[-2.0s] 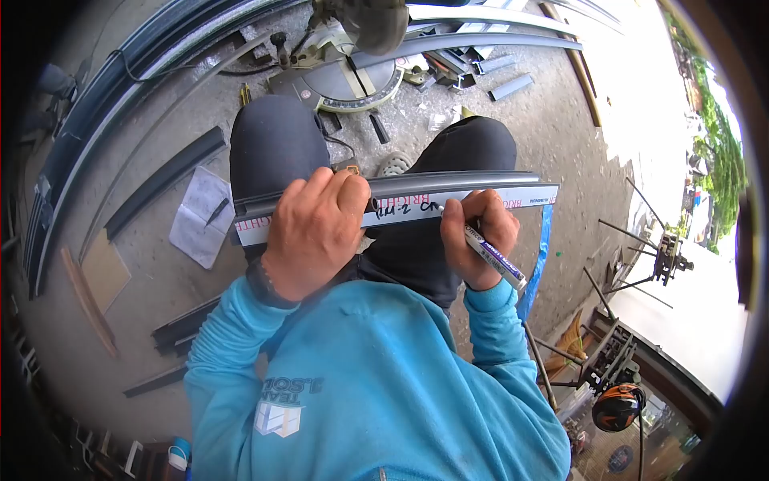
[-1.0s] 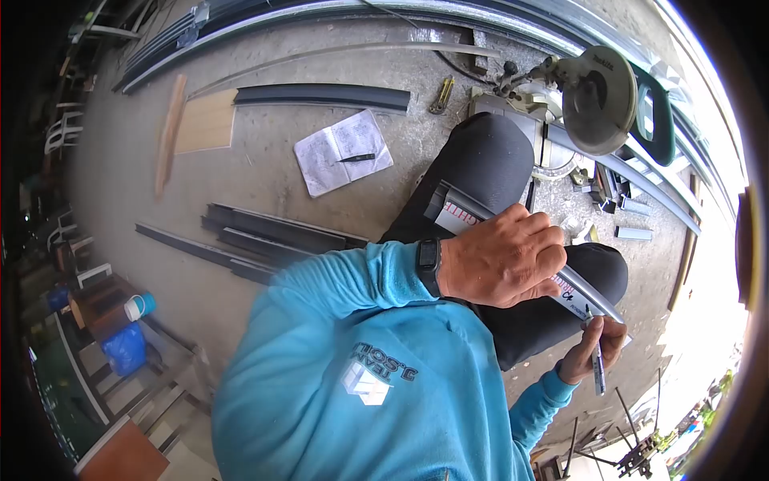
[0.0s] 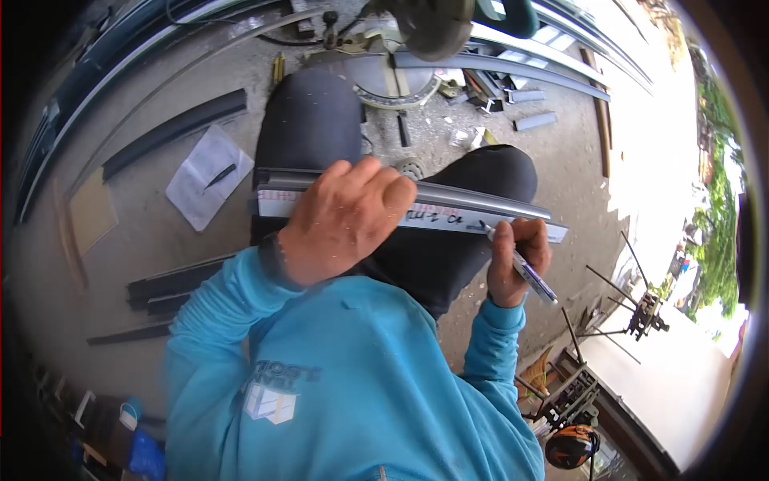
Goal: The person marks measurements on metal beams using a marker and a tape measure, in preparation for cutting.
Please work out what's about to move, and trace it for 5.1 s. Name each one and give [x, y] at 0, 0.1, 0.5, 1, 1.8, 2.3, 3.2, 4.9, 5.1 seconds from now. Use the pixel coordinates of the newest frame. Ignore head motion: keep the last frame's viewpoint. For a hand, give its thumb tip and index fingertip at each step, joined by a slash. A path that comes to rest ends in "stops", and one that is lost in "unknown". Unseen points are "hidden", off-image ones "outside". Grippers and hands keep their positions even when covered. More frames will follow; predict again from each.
white and purple marker pen: [524, 267] [526, 269] [529, 267] [527, 267] [534, 269] [538, 270] [552, 266] hidden hidden

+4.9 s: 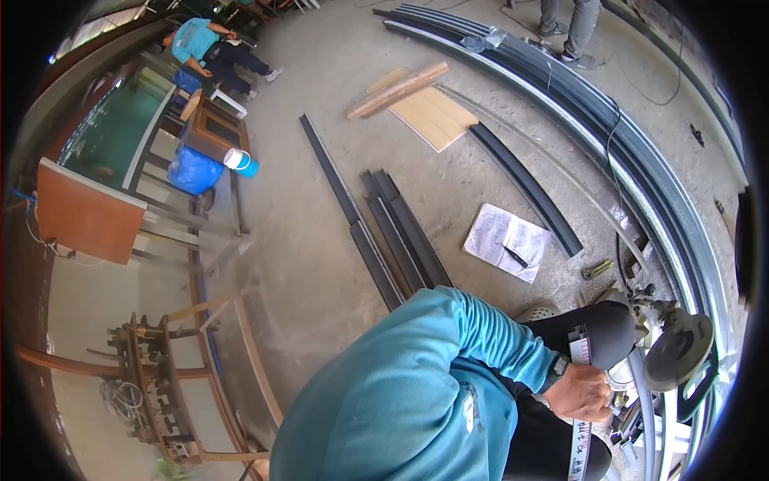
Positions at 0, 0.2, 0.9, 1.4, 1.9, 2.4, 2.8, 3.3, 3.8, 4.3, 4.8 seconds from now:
grey aluminum profile with white printed film: hidden [582, 422] [606, 435] [603, 450] [606, 427] [605, 424] [604, 427] [605, 429] [604, 431] [604, 435] [603, 438]
white and purple marker pen: hidden hidden outside outside [585, 465] [583, 464] [581, 466] [584, 471] [579, 478] outside outside

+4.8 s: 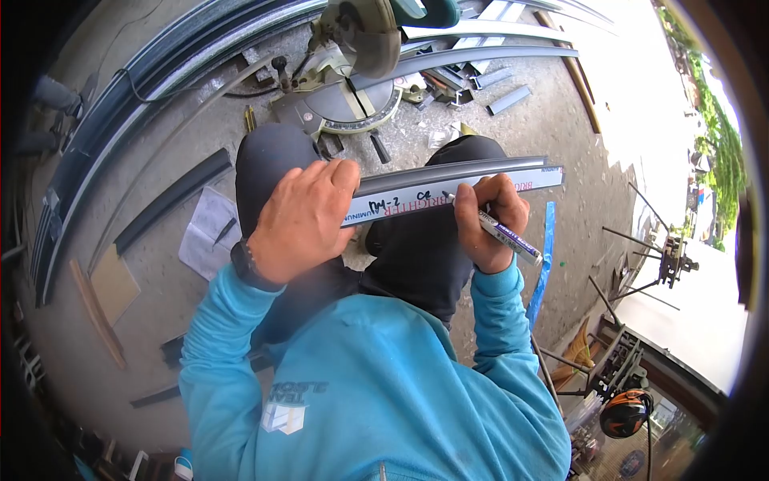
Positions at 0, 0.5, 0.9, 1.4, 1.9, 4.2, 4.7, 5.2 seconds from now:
grey aluminum profile with white printed film: [406, 192] [409, 194] [404, 193] [388, 197] [389, 195] hidden hidden hidden
white and purple marker pen: [500, 232] [507, 224] [509, 223] [522, 219] [524, 221] hidden hidden hidden
right hand: [459, 186]/[478, 206] [467, 182]/[485, 201] [468, 182]/[485, 200] [489, 177]/[496, 195] [492, 177]/[500, 196] unknown

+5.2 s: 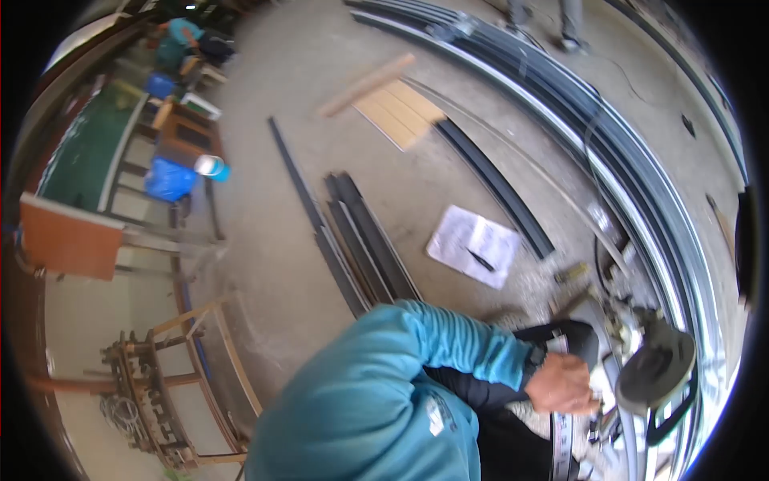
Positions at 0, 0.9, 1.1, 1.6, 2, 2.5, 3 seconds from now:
grey aluminum profile with white printed film: hidden [561, 429] [561, 443] [561, 451] [562, 445] [561, 429] [561, 430]

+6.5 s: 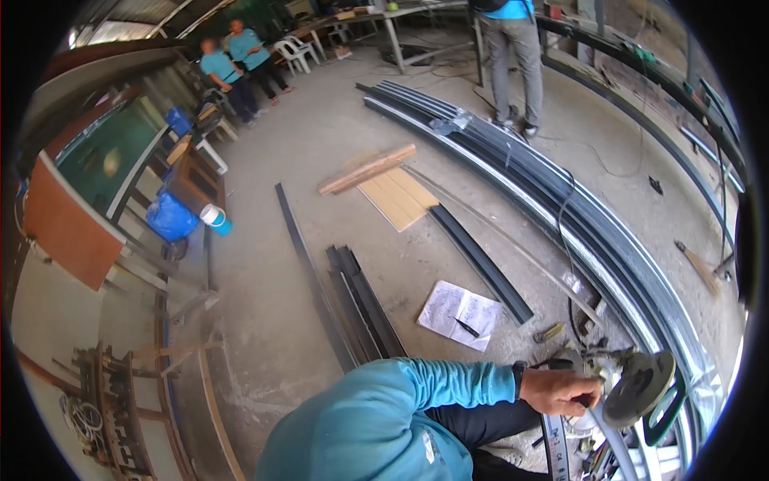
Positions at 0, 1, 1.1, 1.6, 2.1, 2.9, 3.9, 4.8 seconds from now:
grey aluminum profile with white printed film: [554, 440] [554, 440] [554, 440] [554, 440] [543, 445] [537, 443] [545, 438] [543, 435]
left hand: [579, 416]/[591, 404] [578, 421]/[587, 405] [578, 421]/[585, 409] [577, 424]/[595, 400] [535, 424]/[549, 417] [532, 418]/[535, 404] [532, 419]/[541, 405] [532, 422]/[543, 407]
right hand: [603, 480]/[599, 474] [606, 409]/[616, 382] [603, 405]/[610, 379] [605, 408]/[613, 381] [637, 479]/[646, 469] [583, 435]/[589, 428] [566, 459]/[584, 438] [562, 462]/[585, 436]

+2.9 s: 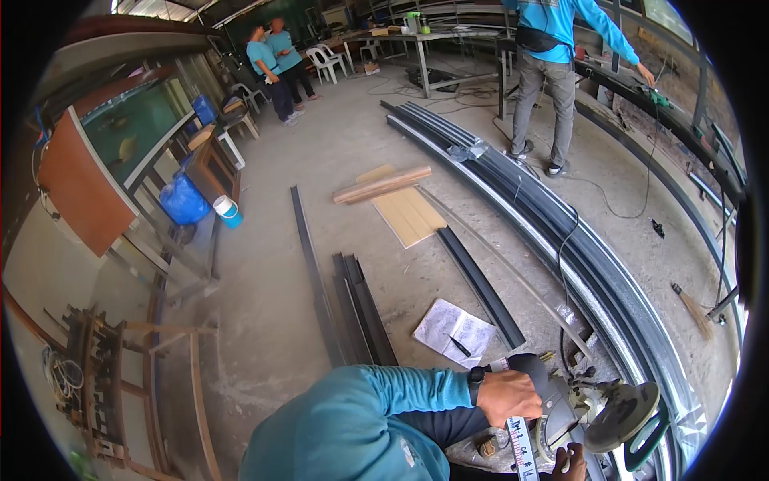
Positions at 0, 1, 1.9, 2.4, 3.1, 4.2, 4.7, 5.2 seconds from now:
right hand: [564, 450]/[571, 445] [545, 477]/[564, 458] [541, 480]/[566, 457] [545, 477]/[566, 456] [554, 465]/[568, 457] stops

